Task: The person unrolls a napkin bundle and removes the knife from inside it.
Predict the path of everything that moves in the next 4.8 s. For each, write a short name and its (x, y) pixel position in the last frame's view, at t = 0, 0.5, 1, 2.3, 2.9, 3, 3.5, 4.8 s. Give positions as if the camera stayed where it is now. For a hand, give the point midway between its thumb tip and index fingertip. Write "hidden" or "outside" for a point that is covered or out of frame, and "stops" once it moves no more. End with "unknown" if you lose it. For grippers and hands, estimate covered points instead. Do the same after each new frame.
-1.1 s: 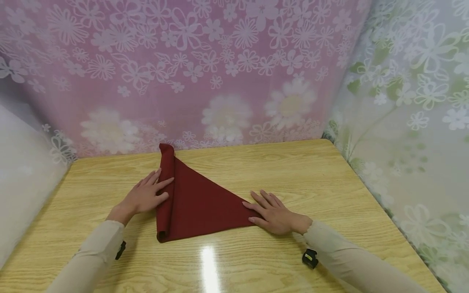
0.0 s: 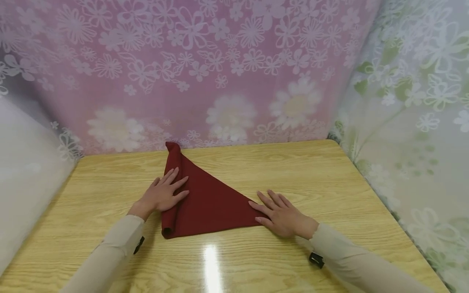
dark red cloth napkin: (203, 202) (231, 199) (234, 197) (230, 197) (225, 196) stops
left hand: (193, 184) (219, 181) unknown
right hand: (260, 210) (287, 210) stops

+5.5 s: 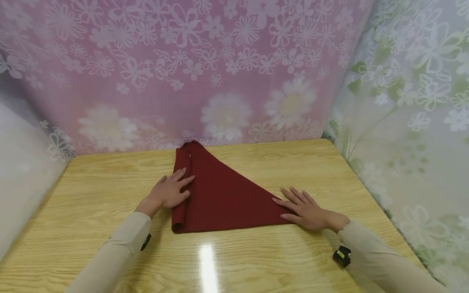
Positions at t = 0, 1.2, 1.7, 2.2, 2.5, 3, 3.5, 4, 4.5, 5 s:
dark red cloth napkin: (217, 195) (210, 196) (210, 195) (209, 195) (209, 195) (209, 195) (208, 195) (206, 196) stops
gold table knife: hidden (175, 159) (176, 159) (176, 160) (176, 159) (175, 160) (174, 161) (170, 163) (166, 165) (166, 165)
left hand: (197, 183) (181, 182) unknown

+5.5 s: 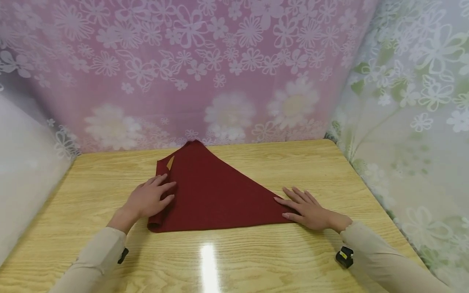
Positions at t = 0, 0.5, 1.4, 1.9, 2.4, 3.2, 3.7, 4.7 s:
gold table knife: (170, 164) (170, 165) (168, 165) (168, 165) (166, 165) (154, 168) stops
left hand: (179, 189) (175, 192) (171, 192) (170, 191) (168, 190) (156, 189) (155, 189) (161, 194)

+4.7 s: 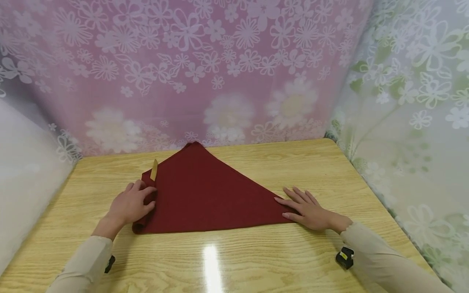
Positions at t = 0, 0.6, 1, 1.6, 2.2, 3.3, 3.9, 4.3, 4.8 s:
gold table knife: (154, 171) (153, 172) (151, 172) (139, 175) (140, 175) (140, 176) (140, 176) (139, 176) (137, 176)
left hand: (161, 196) (160, 194) (157, 194) (145, 195) (143, 194) (147, 203) (145, 201) (143, 200) (139, 199)

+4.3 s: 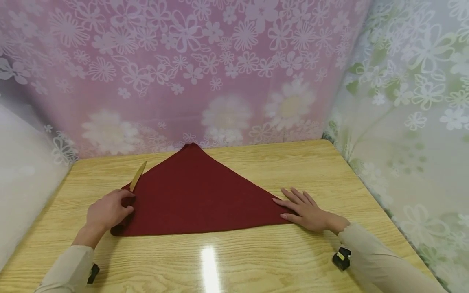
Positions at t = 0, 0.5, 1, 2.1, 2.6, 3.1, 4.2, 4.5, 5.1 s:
gold table knife: (137, 178) (134, 177) (131, 179) (116, 184) (116, 184) (115, 186) (116, 191) stops
left hand: (140, 202) (137, 201) (132, 201) (118, 205) (127, 209) (124, 214) (107, 214) (113, 219) (102, 222)

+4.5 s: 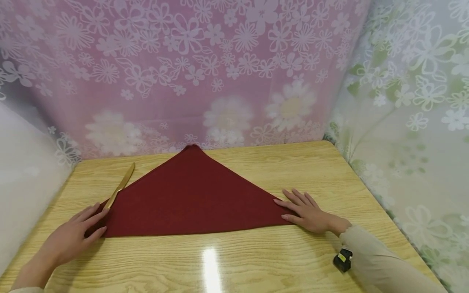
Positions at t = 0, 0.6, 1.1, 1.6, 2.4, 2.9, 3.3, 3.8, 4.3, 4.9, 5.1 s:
left hand: (115, 218) (104, 221) (104, 221) (102, 221) (93, 223) (93, 224) (83, 224) (81, 225) (72, 229) stops

